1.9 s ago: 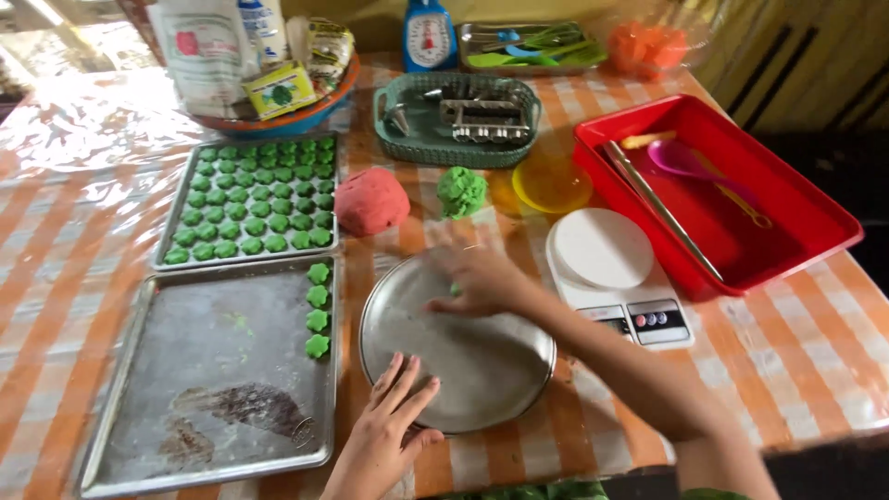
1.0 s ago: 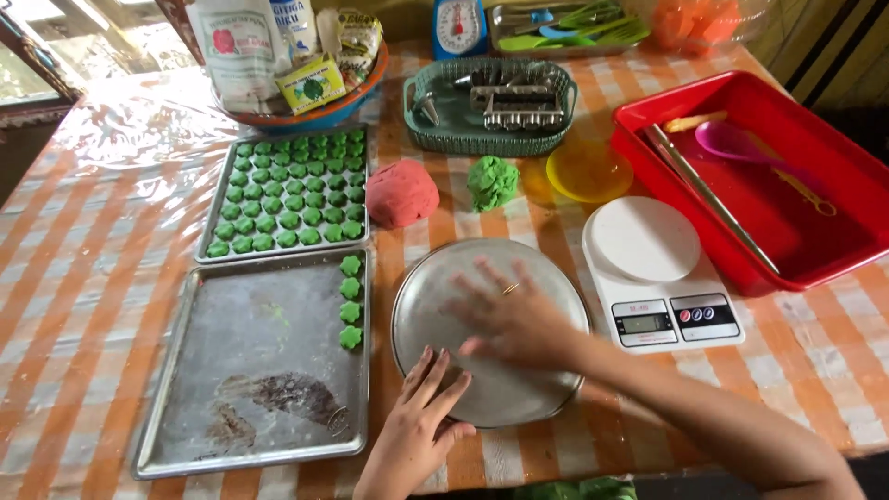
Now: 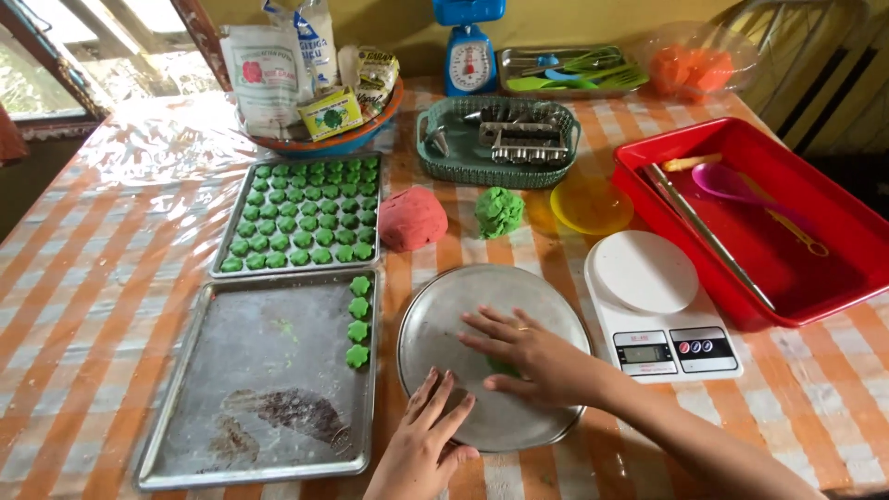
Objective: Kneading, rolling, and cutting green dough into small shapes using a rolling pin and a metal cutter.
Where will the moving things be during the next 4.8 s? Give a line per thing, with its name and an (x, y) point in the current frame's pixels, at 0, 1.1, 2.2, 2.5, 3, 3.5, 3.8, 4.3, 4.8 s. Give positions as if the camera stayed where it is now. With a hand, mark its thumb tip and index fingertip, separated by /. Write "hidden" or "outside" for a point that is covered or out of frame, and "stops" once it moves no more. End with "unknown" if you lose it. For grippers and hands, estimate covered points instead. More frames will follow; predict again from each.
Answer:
smooth green dough piece: (506, 365) hidden (503, 325) (509, 328) (521, 334) (501, 333) stops
right hand: (485, 386)/(457, 336) (464, 382)/(445, 345) (468, 297)/(469, 262) (464, 384)/(449, 338) (510, 358)/(504, 306) (503, 362)/(496, 313) stops

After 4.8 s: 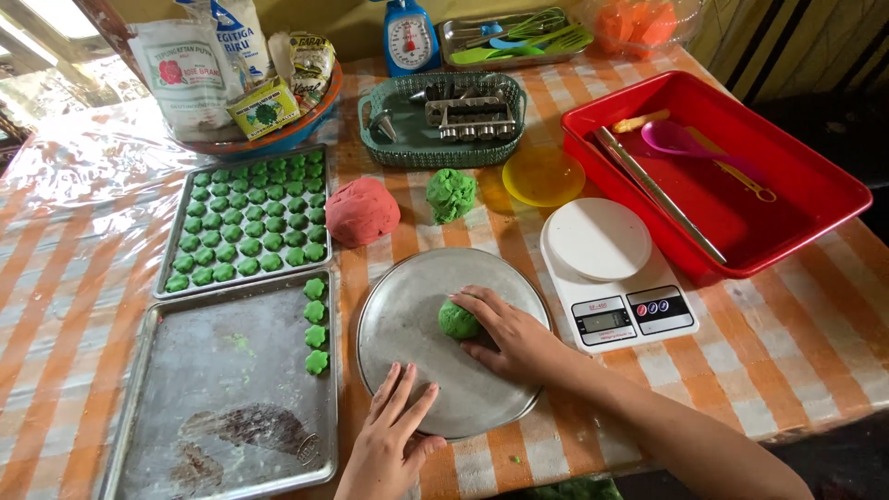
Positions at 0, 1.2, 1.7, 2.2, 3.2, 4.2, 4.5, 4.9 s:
smooth green dough piece: (460, 318) (446, 321) (457, 333) hidden hidden (437, 366) (436, 332) (458, 332)
left hand: (445, 437)/(436, 386) (444, 440)/(433, 391) (445, 440)/(434, 388) (444, 441)/(434, 389) (443, 438)/(431, 389) (441, 437)/(435, 390) (437, 437)/(442, 398) (448, 443)/(449, 401)
right hand: (466, 349)/(452, 300) (410, 332)/(407, 293) (438, 361)/(431, 335) (441, 353)/(437, 343) (411, 340)/(407, 322) (401, 383)/(375, 318) (367, 322)/(360, 259) (425, 342)/(409, 297)

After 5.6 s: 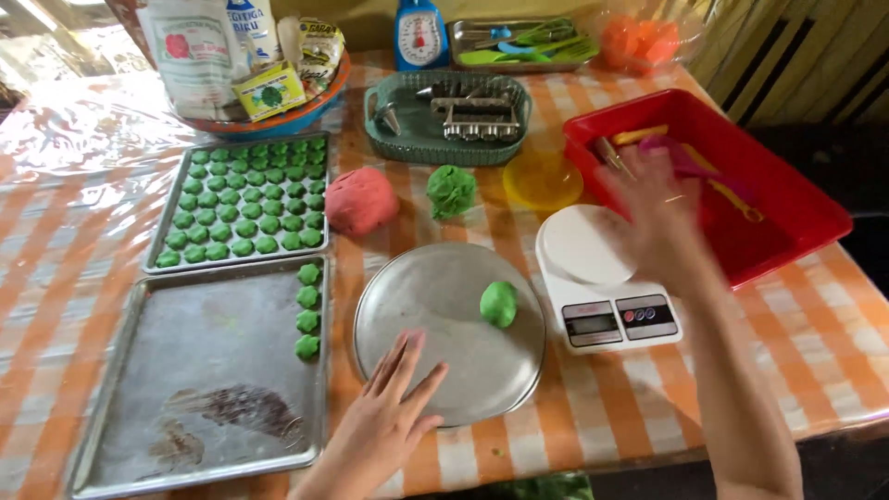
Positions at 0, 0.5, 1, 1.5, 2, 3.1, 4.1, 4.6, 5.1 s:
smooth green dough piece: (499, 303) (522, 305) (462, 309) (457, 294) (466, 288) (459, 300) (467, 303) (443, 294) hidden
steel rolling pin: (614, 158) (645, 194) (641, 194) (639, 191) (640, 189) (641, 193) (650, 192) (651, 201) (651, 201)
left hand: (440, 416)/(446, 367) (524, 329)/(541, 295) (497, 328)/(482, 284) (488, 292)/(472, 288) (490, 318)/(490, 280) (487, 311)/(496, 275) (487, 314)/(481, 275) (473, 301)/(464, 292) (371, 282)/(411, 239)
right hand: (593, 212)/(600, 171) (673, 230)/(656, 208) (683, 230)/(659, 205) (681, 230)/(658, 204) (687, 230)/(659, 202) (683, 233)/(660, 203) (689, 227)/(664, 203) (677, 183)/(673, 165) (410, 425)/(391, 354)

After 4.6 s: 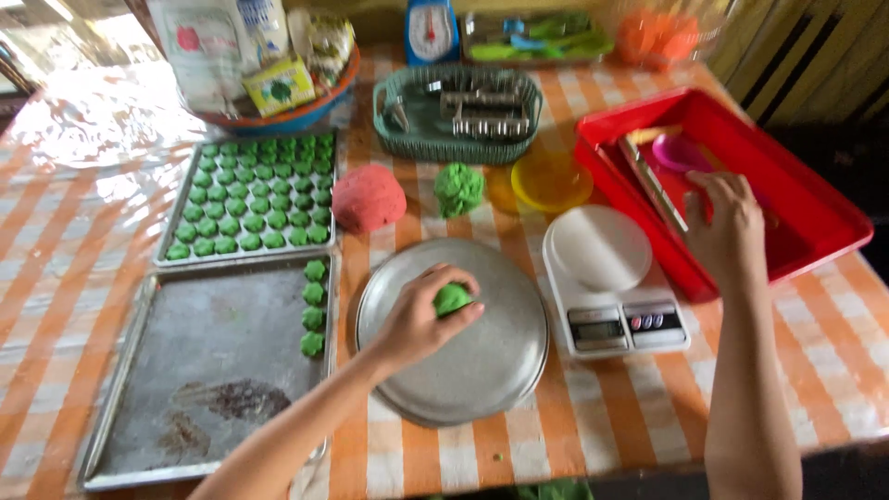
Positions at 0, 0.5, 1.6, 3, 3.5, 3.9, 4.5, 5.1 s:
smooth green dough piece: (451, 299) hidden hidden (476, 303) (474, 320) hidden hidden hidden
left hand: (481, 307)/(473, 298) (380, 284)/(421, 242) (460, 402)/(411, 346) (462, 401)/(424, 349) (464, 402)/(425, 350) (463, 399)/(422, 340) (463, 400)/(419, 340) (459, 404)/(417, 346)
right hand: (695, 195)/(692, 176) (414, 432)/(398, 361) (378, 357)/(358, 313) (469, 284)/(472, 255) (475, 301)/(468, 302) (410, 327)/(397, 290) (403, 360)/(391, 314) (400, 364)/(387, 302)

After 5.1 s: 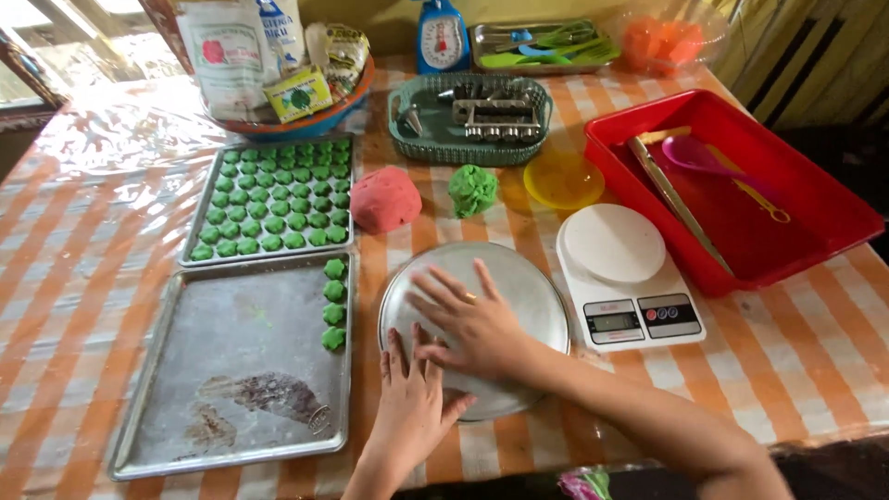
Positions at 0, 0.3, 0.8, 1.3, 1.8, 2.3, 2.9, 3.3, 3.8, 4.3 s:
smooth green dough piece: hidden (489, 291) (498, 301) (481, 326) (475, 318) (470, 310) (466, 306) (463, 303) (476, 303) (476, 303)
steel rolling pin: (682, 206) (682, 206) (682, 206) (682, 206) (682, 206) (682, 206) (682, 206) (682, 206) (682, 206) (707, 170)
right hand: (418, 354)/(404, 295) (448, 252)/(450, 203) (482, 284)/(482, 245) (453, 332)/(447, 277) (468, 349)/(456, 306) (434, 311)/(426, 269) (435, 341)/(417, 308) (426, 303)/(415, 266) (694, 188)/(697, 161) (707, 191)/(728, 193)

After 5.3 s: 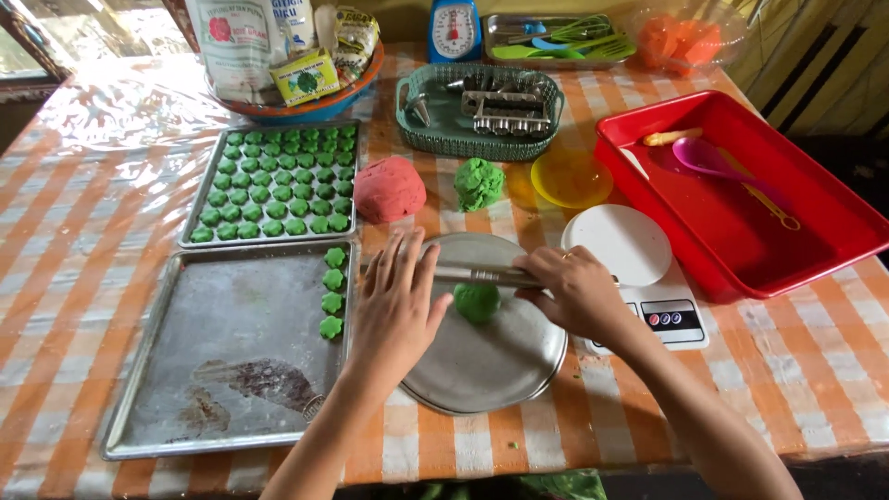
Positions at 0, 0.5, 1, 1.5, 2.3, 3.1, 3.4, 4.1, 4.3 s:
smooth green dough piece: (476, 299) (477, 299) (476, 303) (463, 272) stops
steel rolling pin: (486, 275) (480, 295) (483, 311) (466, 268) (468, 257) (470, 276) (463, 253) (465, 238) (467, 247)
round metal plate: (472, 322) (472, 322) (472, 322) (458, 292) stops
left hand: (447, 296)/(435, 250) (453, 342)/(439, 273) (457, 361)/(438, 298) (452, 261)/(425, 244) (434, 237)/(421, 244) (448, 275)/(426, 245) (445, 226)/(432, 227) (430, 204)/(408, 233) (432, 224)/(418, 241)
right hand: (521, 295)/(521, 269) (518, 319)/(506, 278) (504, 334)/(505, 285) (482, 251)/(486, 251) (492, 241)/(507, 250) (488, 265)/(486, 252) (479, 224)/(483, 194) (492, 191)/(509, 197) (502, 216)/(509, 216)

